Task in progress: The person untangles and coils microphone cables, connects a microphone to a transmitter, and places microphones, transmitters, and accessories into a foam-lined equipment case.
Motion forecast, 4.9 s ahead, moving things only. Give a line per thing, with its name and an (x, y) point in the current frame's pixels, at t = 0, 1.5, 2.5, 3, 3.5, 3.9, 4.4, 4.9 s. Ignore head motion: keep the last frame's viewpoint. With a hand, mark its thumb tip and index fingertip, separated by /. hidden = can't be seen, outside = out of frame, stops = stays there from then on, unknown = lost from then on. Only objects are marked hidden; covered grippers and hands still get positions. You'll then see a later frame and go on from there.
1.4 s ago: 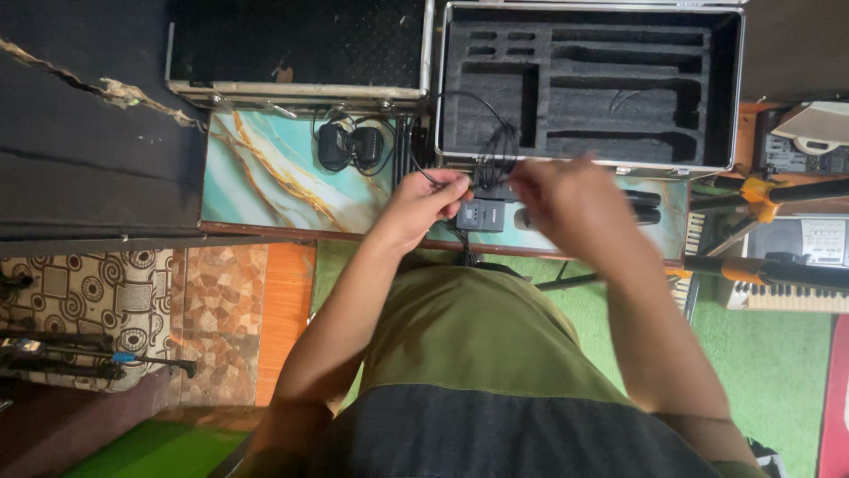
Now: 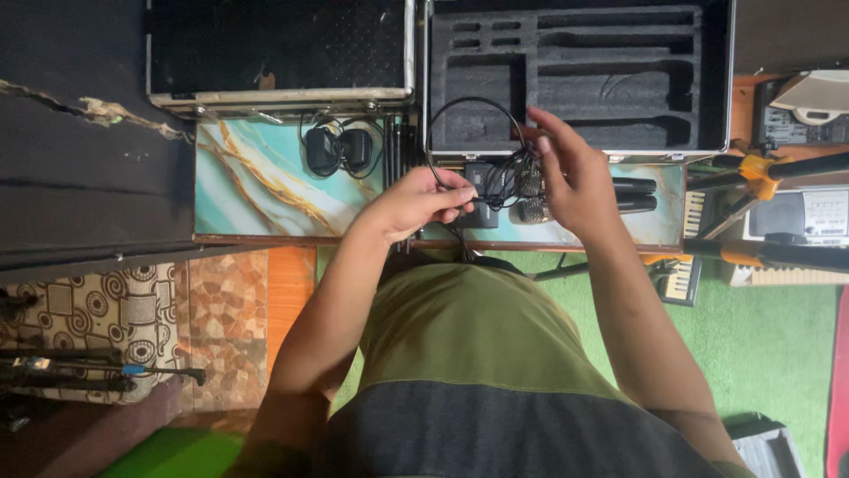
black headset microphone with coiled cable: (491, 165) (502, 106) (501, 111) (501, 111) (499, 109) (497, 116) stops
left hand: (468, 194)/(474, 195) (487, 95)/(486, 86) (483, 126)/(488, 127) (474, 95)/(485, 75) (475, 82)/(481, 74) (470, 83)/(475, 78) (471, 88)/(468, 93) (468, 90)/(472, 87)
right hand: (541, 140)/(531, 114) (516, 108)/(528, 110) (526, 125)/(520, 124) (521, 127)/(528, 121) (523, 130)/(530, 127) (522, 131)/(522, 123) (521, 132)/(517, 126) (527, 120)/(519, 120)

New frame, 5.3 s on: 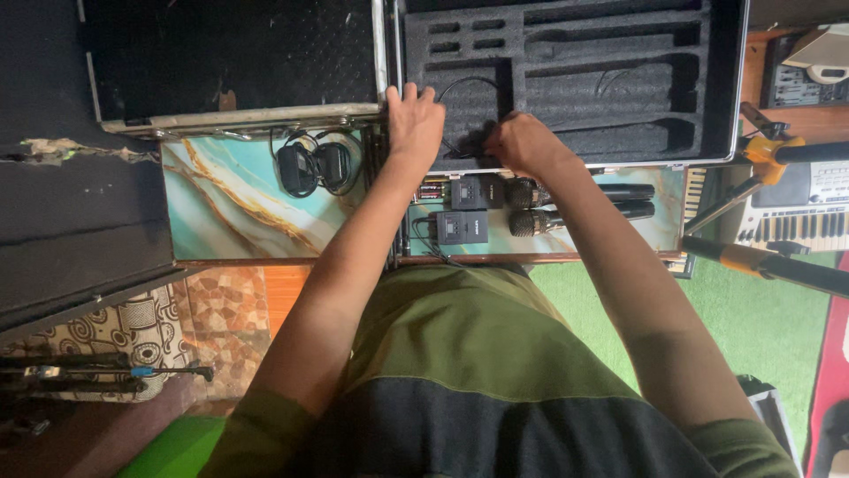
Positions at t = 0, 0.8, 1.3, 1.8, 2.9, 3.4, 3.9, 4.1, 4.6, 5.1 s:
black power adapter with cord: (296, 169) (296, 169) (296, 169) (296, 169) (296, 169) (327, 163) (328, 168) (315, 168) (340, 172) (385, 182)
left hand: (432, 116)/(433, 119) (448, 191)/(429, 126) (320, 476)/(265, 408) outside (147, 307)/(120, 291) (249, 209)/(242, 206) (247, 209)/(240, 203) (223, 219)/(201, 199) (184, 243)/(185, 222) (258, 255)/(263, 201)
right hand: (492, 148)/(491, 148) (488, 177)/(502, 129) (492, 408)/(517, 363) outside/(503, 467) (226, 300)/(223, 274) (248, 213)/(255, 207) (233, 217)/(241, 206) (218, 228)/(216, 207) (212, 257)/(233, 221) (285, 273)/(292, 239)

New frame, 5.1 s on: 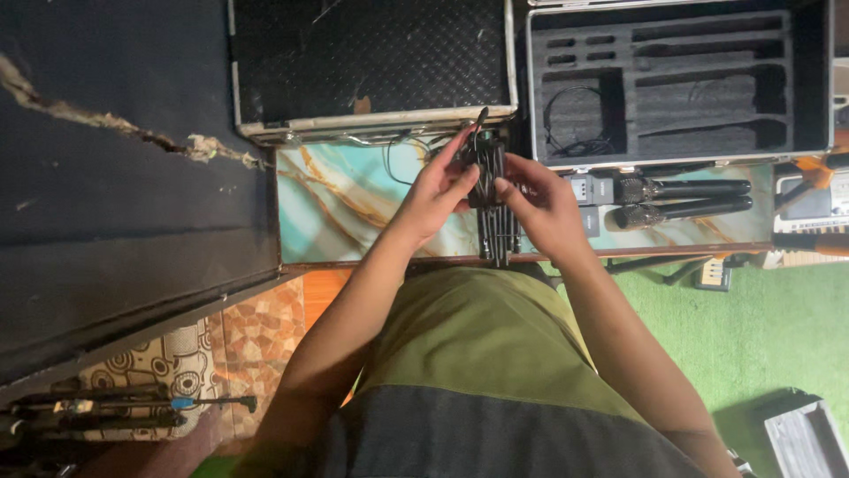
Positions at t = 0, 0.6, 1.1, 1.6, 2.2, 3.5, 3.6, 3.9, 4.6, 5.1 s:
black power adapter with cord: (484, 167) (509, 180) (510, 177) (524, 180) (522, 170) (576, 150) (582, 139) (576, 125) (563, 110) (575, 116)
left hand: (474, 171)/(473, 129) (517, 188)/(523, 146) (522, 178)/(530, 144) (543, 177)/(555, 137) (525, 160)/(536, 125) (578, 142)/(577, 128) (579, 133)/(577, 120) (576, 114)/(575, 101) (569, 108)/(568, 94) (582, 105)/(576, 104)
right hand: (501, 187)/(503, 160) (555, 148)/(549, 133) (597, 118)/(595, 112) (570, 137)/(565, 129) (565, 161)/(567, 152) (624, 177)/(653, 122) (631, 163)/(655, 110) (620, 143)/(637, 96) (596, 123)/(604, 80) (604, 120)/(610, 88)

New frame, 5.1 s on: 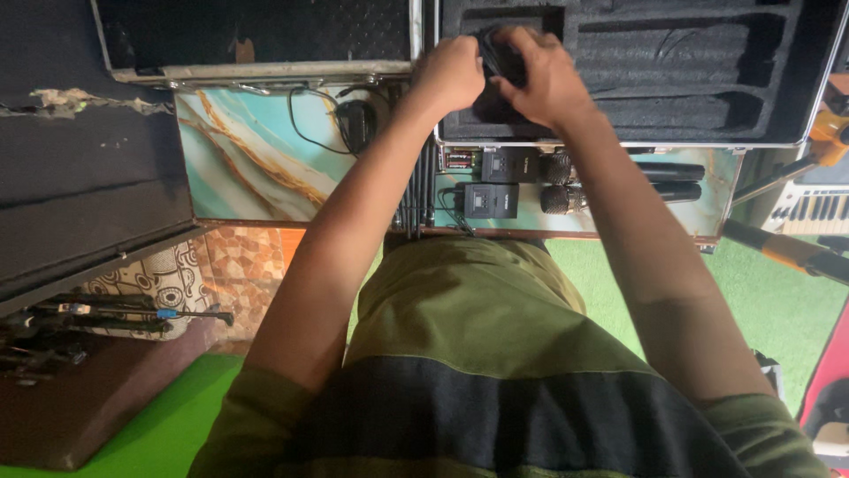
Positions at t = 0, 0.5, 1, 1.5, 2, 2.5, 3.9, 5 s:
black power adapter with cord: (501, 60) (507, 77) (502, 81) (505, 83) (505, 81) (503, 84) (509, 89) (485, 66)
left hand: (479, 58)/(472, 55) (468, 75)/(468, 79) (467, 82)/(466, 85) (486, 100)/(488, 66) (482, 98)/(490, 68) (466, 74)/(473, 59) (507, 83)/(507, 53) (446, 113)/(442, 52)
right hand: (497, 84)/(500, 38) (526, 105)/(508, 46) (516, 99)/(499, 61) (523, 100)/(516, 60) (526, 103)/(526, 66) (528, 100)/(528, 67) (527, 105)/(531, 86) (564, 121)/(589, 68)

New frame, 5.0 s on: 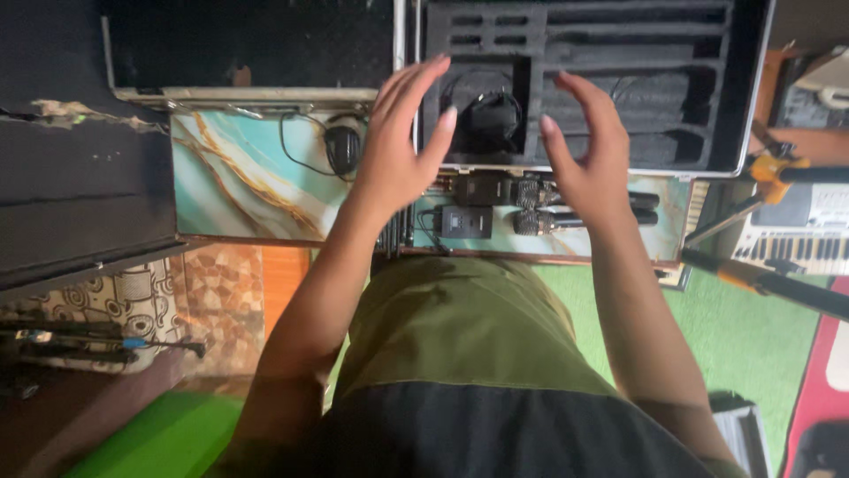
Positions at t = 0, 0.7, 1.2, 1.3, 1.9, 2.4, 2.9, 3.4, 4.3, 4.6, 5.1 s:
black power adapter with cord: (342, 147) (342, 147) (342, 147) (342, 147) (343, 127) (347, 131) (293, 121) (270, 135) (328, 179) (332, 188) (293, 190)
left hand: (446, 116)/(443, 66) (131, 290)/(74, 229) outside outside (260, 146)/(257, 142) (257, 144)/(257, 140) (70, 159)/(68, 132) (23, 192)/(2, 129) (66, 250)/(67, 187) (71, 261)/(73, 209) (96, 232)/(104, 187)
right hand: (546, 127)/(565, 81) (365, 255)/(375, 200) (114, 253)/(96, 207) (144, 212)/(131, 169) (259, 152)/(277, 117) (253, 152)/(273, 120) (133, 148)/(142, 102) (55, 198)/(52, 134) (162, 90)/(175, 107) (191, 79)/(201, 99) (121, 198)/(17, 157)

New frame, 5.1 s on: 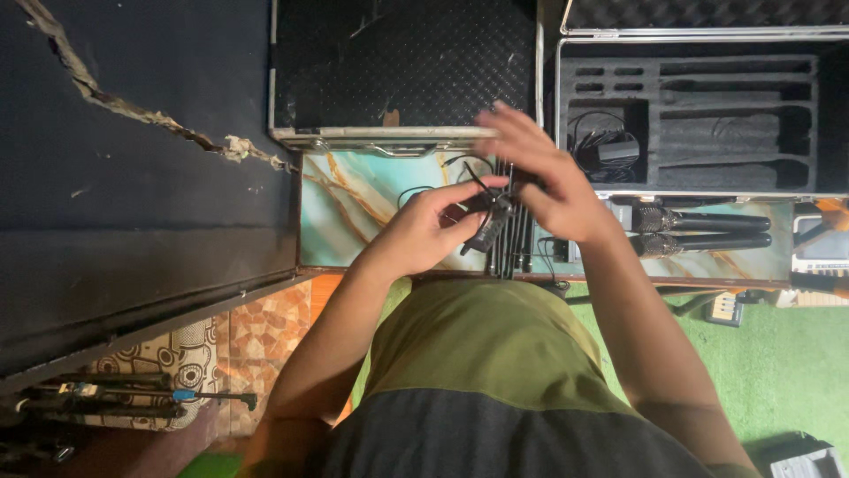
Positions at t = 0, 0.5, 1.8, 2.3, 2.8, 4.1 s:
black power adapter with cord: (491, 223) (487, 218) (491, 153) (489, 162) (510, 209) (522, 190)
left hand: (481, 225)/(502, 188) (483, 213)/(498, 182) (489, 161)/(487, 122) (488, 167)/(489, 131) (499, 214)/(513, 176) (510, 196)/(518, 155)
right hand: (532, 198)/(486, 150) (525, 190)/(529, 187) (496, 188)/(498, 188) (501, 225)/(507, 216) (531, 169)/(535, 164) (544, 159)/(549, 152)

